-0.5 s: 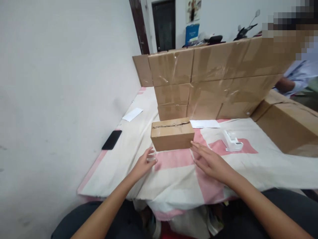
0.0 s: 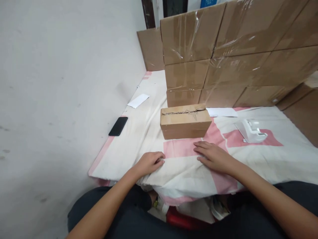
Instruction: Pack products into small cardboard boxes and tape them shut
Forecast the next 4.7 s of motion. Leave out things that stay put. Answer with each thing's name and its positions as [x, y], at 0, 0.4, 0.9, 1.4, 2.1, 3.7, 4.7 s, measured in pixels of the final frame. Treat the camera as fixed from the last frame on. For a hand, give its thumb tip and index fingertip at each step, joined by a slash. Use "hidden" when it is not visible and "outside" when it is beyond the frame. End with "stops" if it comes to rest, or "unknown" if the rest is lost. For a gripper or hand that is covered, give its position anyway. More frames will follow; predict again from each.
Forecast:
white sheet with many small labels: [139, 101] [139, 101] [139, 101] [139, 101] [135, 98] [116, 120] [259, 124]
left hand: [164, 163]/[165, 161] [131, 132]/[129, 125] [125, 130]/[122, 124] [124, 130]/[122, 124] [121, 130]/[119, 123] unknown
right hand: [199, 157]/[193, 151] [199, 156]/[194, 152] [199, 153]/[193, 150] [150, 149]/[149, 150] [132, 111]/[135, 105] [136, 110]/[134, 107] [264, 125]/[258, 125]

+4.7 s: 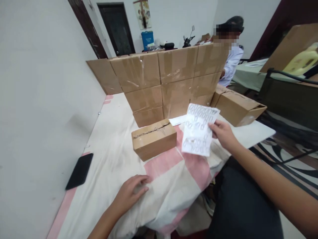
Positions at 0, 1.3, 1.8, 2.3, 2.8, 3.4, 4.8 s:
white sheet with many small labels: [200, 129] [203, 112] [207, 96] stops
mostly blank white label sheet: [178, 120] [178, 120] [178, 119] [180, 120] [180, 120] [177, 121] [168, 170]
left hand: [147, 187]/[149, 179] [147, 179]/[148, 175] [148, 178]/[148, 176] [147, 179]/[148, 176] [148, 177]/[148, 176] [147, 177]/[147, 176] [168, 187]/[161, 177]
right hand: [206, 124]/[204, 125] [201, 113]/[198, 111] [186, 125]/[182, 123] [201, 121]/[200, 119] [202, 121]/[204, 120] [186, 126]/[183, 125] [173, 189]/[167, 179]

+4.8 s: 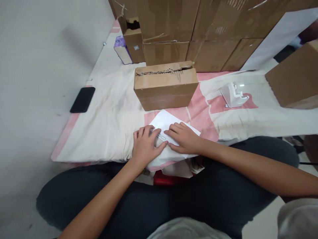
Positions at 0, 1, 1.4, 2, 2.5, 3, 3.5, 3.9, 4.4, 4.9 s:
mostly blank white label sheet: [170, 126] [171, 126] [171, 126] [172, 126] [194, 112] [200, 103] [204, 92] [201, 88] [202, 80] [207, 78]
left hand: [165, 141]/[160, 131] [163, 135]/[160, 132] [160, 133]/[159, 133] [152, 129]/[153, 126] [153, 130]/[153, 127] [152, 132]/[153, 129] [153, 132]/[154, 130] [153, 131]/[154, 130] [153, 133]/[154, 131] [166, 133]/[166, 131]
right hand: [168, 144]/[165, 134] [168, 144]/[166, 134] [168, 144]/[166, 134] [171, 140]/[171, 133] [198, 101]/[197, 95] [198, 105]/[195, 97] [195, 91]/[199, 85] [194, 78]/[198, 75] [202, 69]/[201, 73] [172, 141]/[170, 137]

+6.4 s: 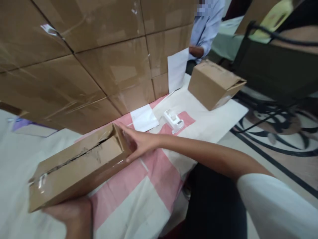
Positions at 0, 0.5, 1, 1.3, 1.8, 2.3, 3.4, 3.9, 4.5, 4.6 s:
small closed cardboard box: [79, 169] [164, 149] [261, 120] [236, 104] [211, 81] stops
small cardboard box with torn flaps: [39, 114] [39, 114] [39, 114] [39, 114] [39, 114] [39, 114] outside [13, 206] [101, 227] [105, 226]
purple product pack: [31, 127] [31, 127] [31, 127] [31, 127] [31, 127] [31, 127] outside hidden hidden hidden
right hand: [131, 168]/[115, 123] [201, 185]/[222, 124] [266, 143]/outside [236, 122]/[284, 109] [216, 117]/[220, 110] [93, 137]/[92, 137] outside [64, 220]/[31, 237] [144, 189]/[137, 192] [146, 186]/[142, 184]

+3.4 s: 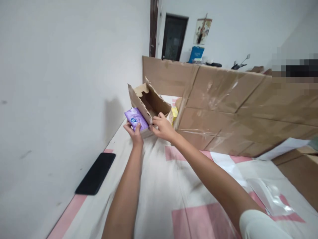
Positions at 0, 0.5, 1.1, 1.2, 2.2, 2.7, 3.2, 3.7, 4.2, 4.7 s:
small cardboard box with torn flaps: [152, 106] [204, 195] outside outside outside outside outside outside [205, 227] [190, 204]
purple product pack: [136, 120] [119, 175] [209, 223] [211, 224] [200, 236] outside [200, 211] [184, 203] stops
left hand: [137, 120]/[130, 120] outside/[80, 214] outside outside outside unknown
right hand: [150, 126]/[153, 130] outside outside outside outside outside outside outside [284, 210]/[277, 201] [293, 189]/[280, 193]

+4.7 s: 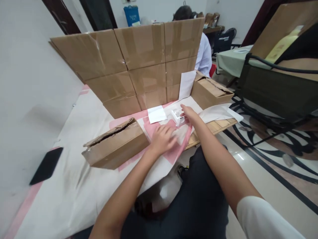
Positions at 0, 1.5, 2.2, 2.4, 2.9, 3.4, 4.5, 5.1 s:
strip of clear tape: hidden hidden hidden hidden [181, 114] [185, 123] [128, 131] [113, 137]
left hand: [176, 139]/[175, 131] [203, 164]/[204, 160] [184, 124]/[180, 111] [183, 128]/[179, 112] [182, 125]/[174, 109] [183, 125]/[174, 109] [113, 137]/[110, 137] [107, 145]/[101, 127]

